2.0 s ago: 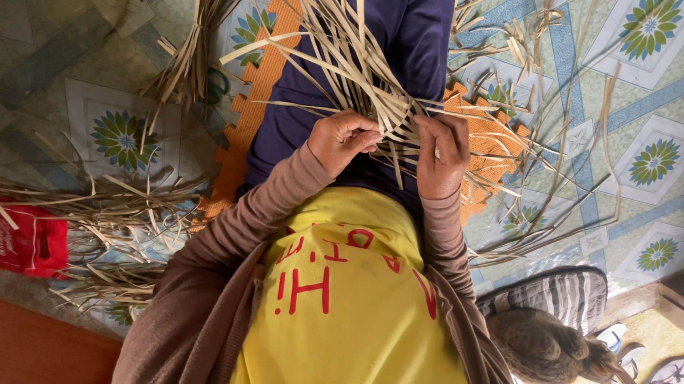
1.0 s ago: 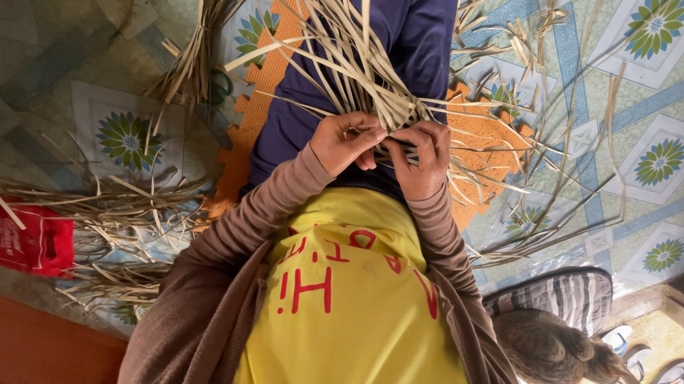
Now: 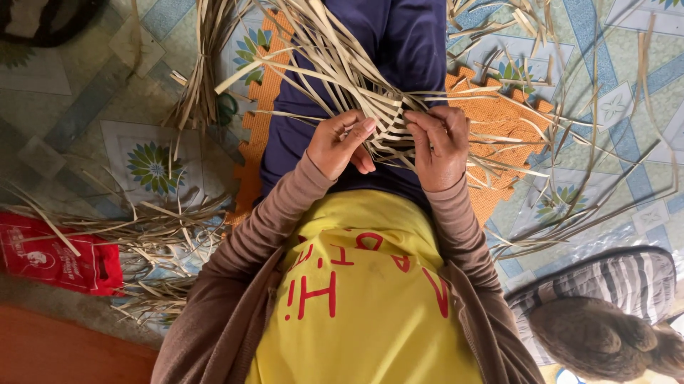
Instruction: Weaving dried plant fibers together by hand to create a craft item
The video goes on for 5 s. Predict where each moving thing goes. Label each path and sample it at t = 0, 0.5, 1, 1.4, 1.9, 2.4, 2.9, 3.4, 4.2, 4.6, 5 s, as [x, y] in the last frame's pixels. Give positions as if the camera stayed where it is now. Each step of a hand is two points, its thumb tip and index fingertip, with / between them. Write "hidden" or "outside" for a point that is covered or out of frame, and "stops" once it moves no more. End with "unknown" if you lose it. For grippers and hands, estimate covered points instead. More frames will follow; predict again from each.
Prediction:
left hand: [370, 122]/[370, 137] [367, 140]/[371, 129] [369, 135]/[374, 126] [373, 133]/[377, 125] [374, 129]/[373, 126] [377, 131]/[381, 125] [377, 134]/[379, 128] [377, 133]/[378, 126] [379, 133]/[382, 125] [386, 128]/[385, 125] [385, 127]/[387, 126]
right hand: [411, 118]/[405, 112] [401, 124]/[404, 114] [404, 121]/[408, 120] [460, 126]/[456, 115] [317, 146]/[311, 146] [443, 144]/[454, 124] [443, 131]/[439, 122] [410, 110]/[413, 112] [402, 118]/[404, 119] [397, 120]/[396, 109] [377, 137]/[383, 134]

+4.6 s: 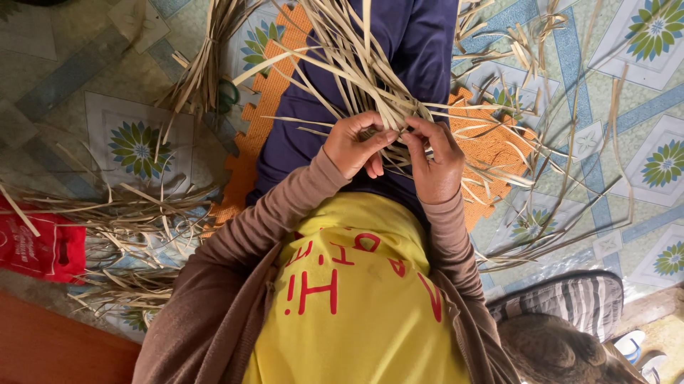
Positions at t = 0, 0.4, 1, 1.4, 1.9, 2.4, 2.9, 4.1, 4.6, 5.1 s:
partly woven dried leaf strip craft: [398, 111] [396, 111] [393, 112] [384, 111] [393, 111] [394, 113] [384, 104] [397, 112] stops
left hand: [392, 136]/[391, 133] [391, 135]/[392, 134] [374, 126]/[380, 118] [372, 120]/[363, 119] [381, 133]/[378, 134] [378, 135]/[379, 133] [384, 132]/[380, 138] [388, 131]/[390, 130] [389, 134]/[394, 130] [385, 138]/[387, 136]
right hand: [406, 129]/[408, 119] [385, 144]/[392, 141] [387, 142]/[410, 115] [388, 136]/[392, 119] [388, 133]/[401, 115] [388, 143]/[414, 128] [378, 119]/[391, 120] [393, 134]/[396, 141] [390, 126]/[402, 117] [389, 148]/[398, 152]

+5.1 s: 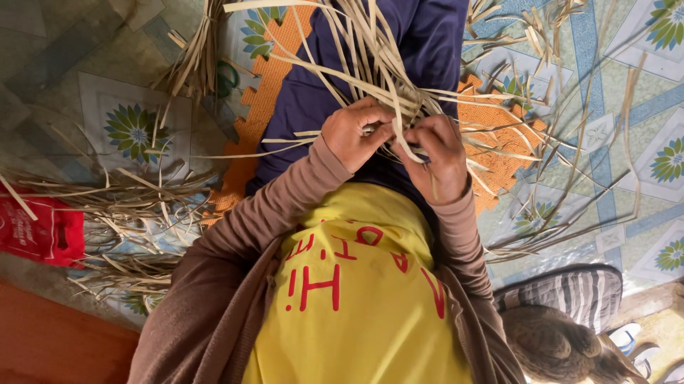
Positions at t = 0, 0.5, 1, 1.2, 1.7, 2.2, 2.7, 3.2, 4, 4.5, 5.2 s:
partly woven dried leaf strip craft: [400, 100] [400, 102] [401, 105] [407, 107] [406, 108] [410, 113] [406, 111] [397, 113] [403, 114] [403, 110] [404, 107]
left hand: [391, 127]/[393, 124] [399, 120]/[391, 125] [407, 127]/[397, 131] [402, 125]/[394, 131] [401, 131]/[396, 131] [404, 129]/[400, 137] [398, 115]/[395, 131] [272, 115]/[283, 105] [402, 132]/[402, 133] [407, 130]/[408, 129] [404, 133]/[410, 124]
right hand: [396, 137]/[406, 142] [405, 135]/[415, 135] [414, 127]/[406, 135] [420, 132]/[412, 119] [575, 180]/[476, 174] [423, 139]/[425, 147] [392, 138]/[407, 121] [389, 136]/[405, 116] [410, 139]/[406, 136] [409, 127]/[418, 121] [414, 109]/[421, 109]

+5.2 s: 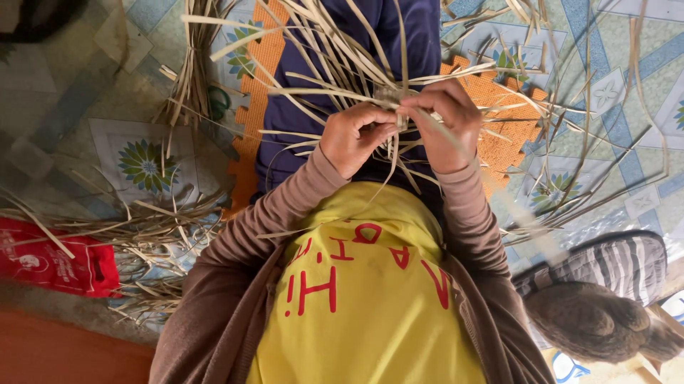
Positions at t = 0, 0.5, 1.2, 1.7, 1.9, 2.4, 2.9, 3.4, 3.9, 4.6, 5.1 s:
left hand: [395, 126]/[399, 117] [391, 121]/[390, 118] [395, 127]/[389, 121] [380, 175]/[355, 127] [381, 162]/[372, 167] [389, 114]/[385, 118] [388, 121]/[391, 122] [387, 118]/[393, 120] [388, 120]/[393, 120] stops
right hand: [399, 101]/[406, 100] [414, 143]/[424, 141] [388, 176]/[401, 175] [407, 121]/[400, 109] [405, 121]/[391, 111] [401, 126]/[394, 127] [394, 117]/[400, 110] [403, 135]/[399, 136] [403, 115]/[417, 117] [425, 115]/[425, 112] [364, 146]/[351, 138]

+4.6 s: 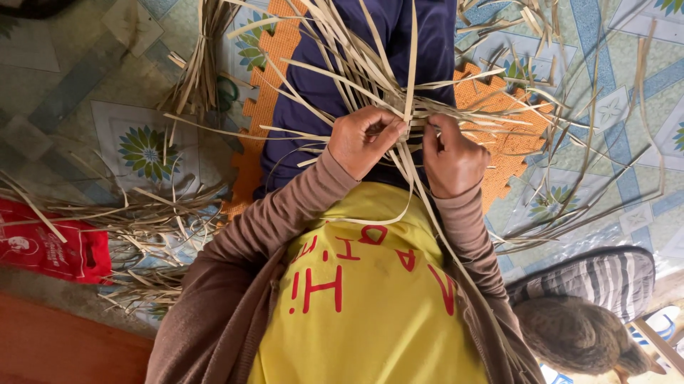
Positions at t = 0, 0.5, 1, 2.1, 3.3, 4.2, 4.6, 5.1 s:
partly woven dried leaf strip craft: [400, 111] [404, 110] [394, 106] [391, 104] [386, 116] [390, 102] [398, 94] [382, 104]
left hand: [396, 124]/[399, 125] [394, 127]/[401, 125] [396, 124]/[403, 122] [201, 57]/[125, 51] [376, 124]/[381, 121] [389, 103]/[391, 93] [371, 176]/[369, 183] [362, 28]/outside
right hand: [434, 121]/[433, 118] [375, 147]/[363, 139] [402, 103]/[412, 102] [392, 145]/[397, 140] [495, 156]/[502, 150] [379, 144]/[439, 66] [389, 132]/[416, 89] [427, 115]/[411, 81]

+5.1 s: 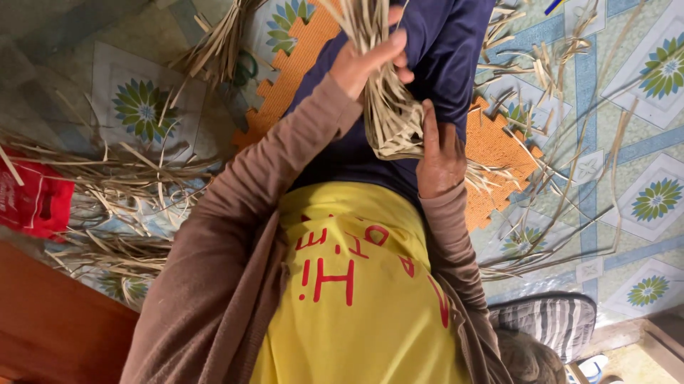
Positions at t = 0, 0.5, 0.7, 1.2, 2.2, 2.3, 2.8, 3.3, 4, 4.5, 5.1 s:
partly woven dried leaf strip craft: [395, 117] [398, 110] [398, 109] [400, 110] [405, 125] [405, 126] [407, 132] [411, 135] [402, 138] [409, 130] [411, 129]
left hand: [398, 43]/[402, 11] outside [333, 39]/[332, 18] [377, 116]/[378, 117] [386, 137]/[371, 139] [385, 141]/[370, 141] [385, 146]/[371, 144] [393, 150]/[378, 151] [386, 161]/[373, 159] [389, 143]/[376, 144] [394, 151]/[376, 145]
right hand: [433, 137]/[429, 103] [432, 140]/[440, 101] [430, 138]/[439, 100] [425, 134]/[435, 101] [448, 197]/[498, 132] [449, 168]/[490, 122] [452, 191]/[454, 170] [520, 157]/[522, 154] [428, 132]/[428, 114] [441, 121]/[439, 115] [463, 116]/[450, 106]

